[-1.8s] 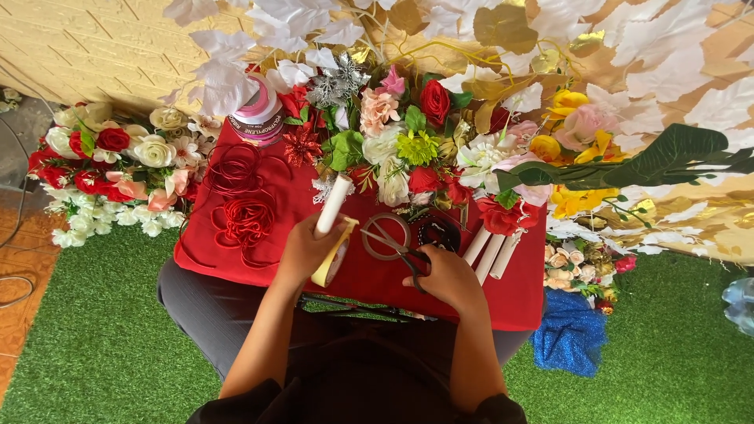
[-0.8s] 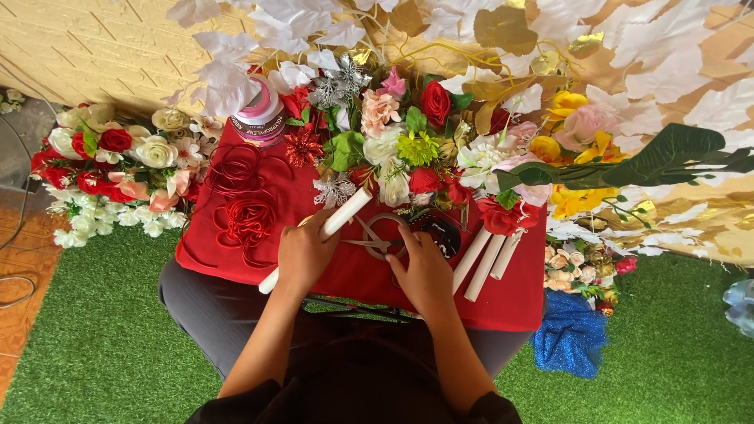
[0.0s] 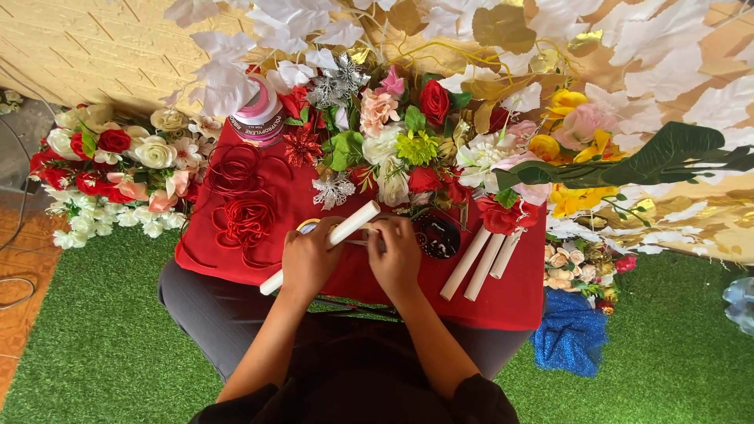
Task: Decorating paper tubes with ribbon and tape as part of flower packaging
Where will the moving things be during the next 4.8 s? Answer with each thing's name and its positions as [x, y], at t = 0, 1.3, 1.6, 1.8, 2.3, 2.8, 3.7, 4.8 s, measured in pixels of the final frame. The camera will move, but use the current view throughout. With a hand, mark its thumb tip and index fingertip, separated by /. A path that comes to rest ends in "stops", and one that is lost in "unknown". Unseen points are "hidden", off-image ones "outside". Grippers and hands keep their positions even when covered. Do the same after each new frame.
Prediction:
white paper tube: [320, 247] [328, 248] [327, 248] [327, 247] [330, 244] [370, 247] [341, 244] [271, 277]
small piece of masking tape: [366, 227] [467, 222] [480, 238] [484, 245] [486, 267] [471, 266] [477, 245] [425, 211]
black polka dot ribbon: [436, 236] [439, 237] [446, 239] [446, 239] [436, 248] [427, 249] [383, 240] [356, 247]
left hand: [343, 239]/[342, 222] [351, 240]/[347, 216] [350, 241]/[346, 217] [350, 240]/[345, 217] [354, 237]/[346, 215] [401, 240]/[401, 240] [367, 239]/[367, 235] [298, 288]/[301, 280]
right hand: [376, 232]/[374, 229] [451, 249]/[476, 230] [466, 249]/[493, 245] [468, 244]/[501, 252] [462, 252]/[503, 273] [447, 247]/[486, 269] [464, 240]/[490, 253] [406, 240]/[432, 219]

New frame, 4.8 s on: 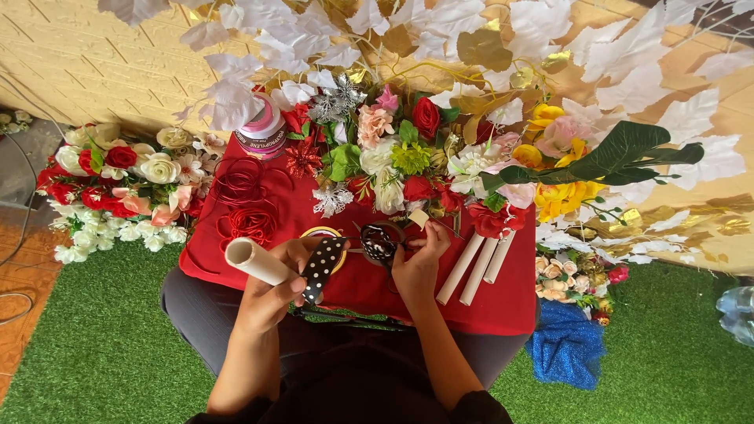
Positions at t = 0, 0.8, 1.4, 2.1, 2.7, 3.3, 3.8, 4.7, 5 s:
white paper tube: [273, 272] [182, 273] [132, 284] [124, 288] [100, 303] [92, 306] [280, 266] [316, 260] [266, 249]
small piece of masking tape: [418, 217] [450, 219] [485, 227] [528, 244] [544, 245] [537, 247] [484, 266] [451, 233] [480, 237]
black polka dot ribbon: [353, 249] [326, 231] [319, 237] [310, 243] [292, 247] [292, 262] [367, 269] [364, 275] [358, 266]
left hand: [299, 282]/[301, 277] [196, 272]/[204, 271] [133, 278]/[138, 264] [104, 282]/[102, 270] [56, 300]/[48, 294] [68, 292]/[58, 288] [310, 255]/[305, 248] [338, 248]/[335, 247] [283, 229]/[281, 227]
right hand: [401, 246]/[425, 224] [433, 248]/[459, 226] [460, 251]/[492, 235] [490, 252]/[535, 254] [501, 260]/[549, 257] [490, 256]/[541, 255] [447, 257]/[503, 271] [443, 269]/[458, 238] [448, 263]/[489, 243]

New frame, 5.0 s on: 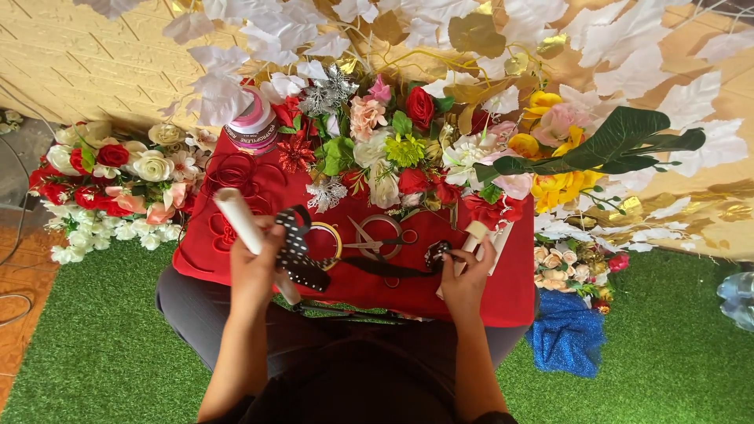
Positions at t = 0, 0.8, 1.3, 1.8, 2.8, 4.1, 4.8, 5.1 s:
white paper tube: [259, 247] [127, 249] [139, 226] [276, 205] [401, 270] [354, 273] [363, 285] [361, 270]
small piece of masking tape: [477, 230] [535, 241] [559, 265] [529, 260] [527, 258] [522, 273] [559, 255] [551, 239]
black polka dot ribbon: [353, 263] [299, 241] [296, 231] [321, 218] [305, 213] stops
left hand: [276, 227]/[274, 224] [120, 225]/[124, 228] [148, 197]/[142, 205] [304, 203]/[303, 197] [427, 284]/[419, 279] [375, 255]/[367, 236] [390, 284]/[402, 278] [386, 267]/[389, 262]
right hand: [446, 257]/[487, 236] [487, 256]/[537, 248] [505, 262]/[560, 276] [472, 261]/[538, 269] [475, 271]/[531, 263] [466, 277]/[529, 277] [490, 250]/[573, 262] [484, 236]/[566, 245]

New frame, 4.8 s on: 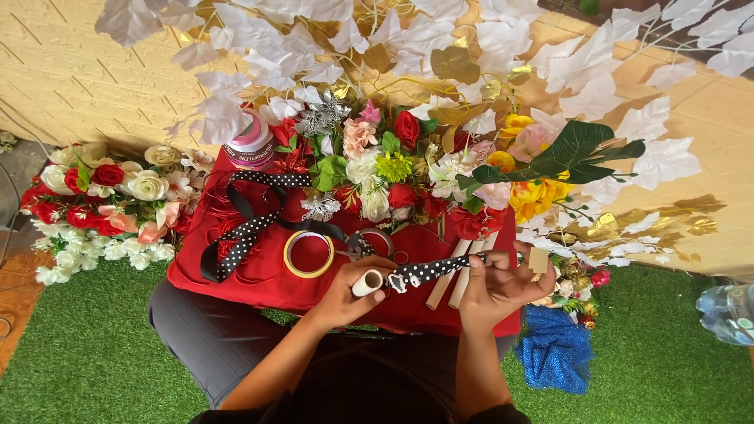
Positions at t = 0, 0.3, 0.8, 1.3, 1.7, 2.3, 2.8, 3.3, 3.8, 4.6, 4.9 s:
white paper tube: [358, 290] [355, 279] [357, 281] [359, 282] [370, 289] [369, 294] [363, 292] [362, 296] [359, 297] [363, 298] [360, 310]
small piece of masking tape: [538, 259] [531, 244] [437, 268] [459, 257] [495, 246] [536, 273] [572, 279] [580, 274] [576, 274] [585, 275] [594, 280]
black polka dot ribbon: [304, 225] [303, 224] [303, 223] [304, 223] [304, 222] [303, 223] [305, 224] [305, 239] [305, 250] stops
left hand: [384, 288]/[395, 283] [379, 275]/[382, 271] [388, 273]/[392, 268] [391, 276]/[394, 263] [402, 280]/[402, 270] [398, 285]/[395, 273] [381, 280]/[381, 279] [386, 291]/[389, 298] [383, 288]/[389, 292] [380, 286]/[385, 287] [376, 289]/[383, 295]
right hand: [476, 257]/[551, 264] [470, 243]/[544, 248] [396, 279]/[454, 263] [411, 272]/[472, 255] [429, 265]/[489, 248] [451, 269]/[530, 279] [492, 267]/[563, 287] [504, 261]/[578, 282] [504, 260]/[575, 283] [514, 260]/[586, 285] [519, 259]/[596, 290]

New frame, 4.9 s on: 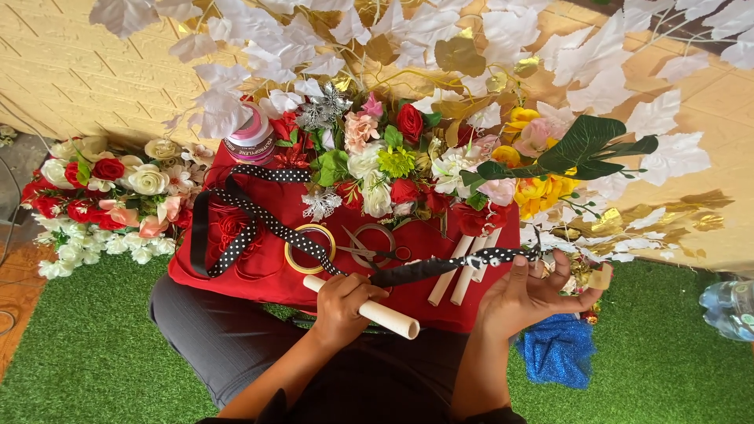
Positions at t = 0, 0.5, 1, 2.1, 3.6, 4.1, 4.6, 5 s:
white paper tube: [362, 306] [352, 295] [365, 285] [374, 286] [380, 285] [384, 284] stops
small piece of masking tape: [600, 278] [615, 279] [569, 260] [445, 252] [453, 249] [445, 246] [445, 241] [438, 237]
left hand: [378, 286]/[385, 292] [370, 281]/[371, 275] [374, 270]/[388, 271] [387, 280]/[387, 294] [394, 287]/[398, 272] [392, 279]/[398, 271] stops
right hand: [524, 255]/[602, 288] [536, 265]/[612, 289] [496, 269]/[573, 269] [409, 279]/[447, 256] [412, 278]/[466, 250] [409, 282]/[451, 249] [410, 278]/[453, 246] [404, 281]/[448, 241]

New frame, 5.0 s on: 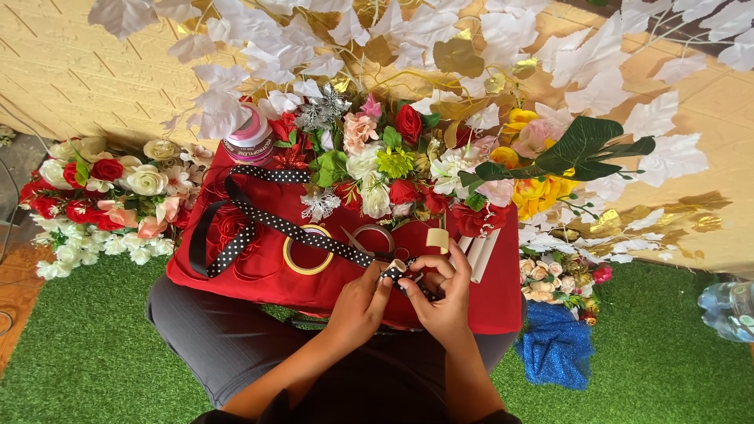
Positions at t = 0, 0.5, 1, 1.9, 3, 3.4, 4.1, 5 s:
white paper tube: [384, 283] [383, 282] [382, 283] [360, 302] [375, 291] [375, 291] [378, 287] [376, 284]
small piece of masking tape: [437, 238] [457, 233] [461, 241] [450, 259] [438, 264] [443, 273] [398, 275] [390, 269]
left hand: [390, 279]/[395, 277] [389, 277]/[391, 280] [389, 277]/[381, 289] [396, 286]/[393, 272] [396, 285]/[394, 275] [397, 284]/[392, 274] [399, 283]/[390, 272] [394, 280]/[385, 266]
right hand: [404, 282]/[447, 242] [406, 278]/[463, 241] [405, 281]/[462, 251] [409, 284]/[457, 261] [434, 282]/[451, 265] [447, 272]/[442, 277] [400, 279]/[403, 284] [396, 272]/[399, 277]

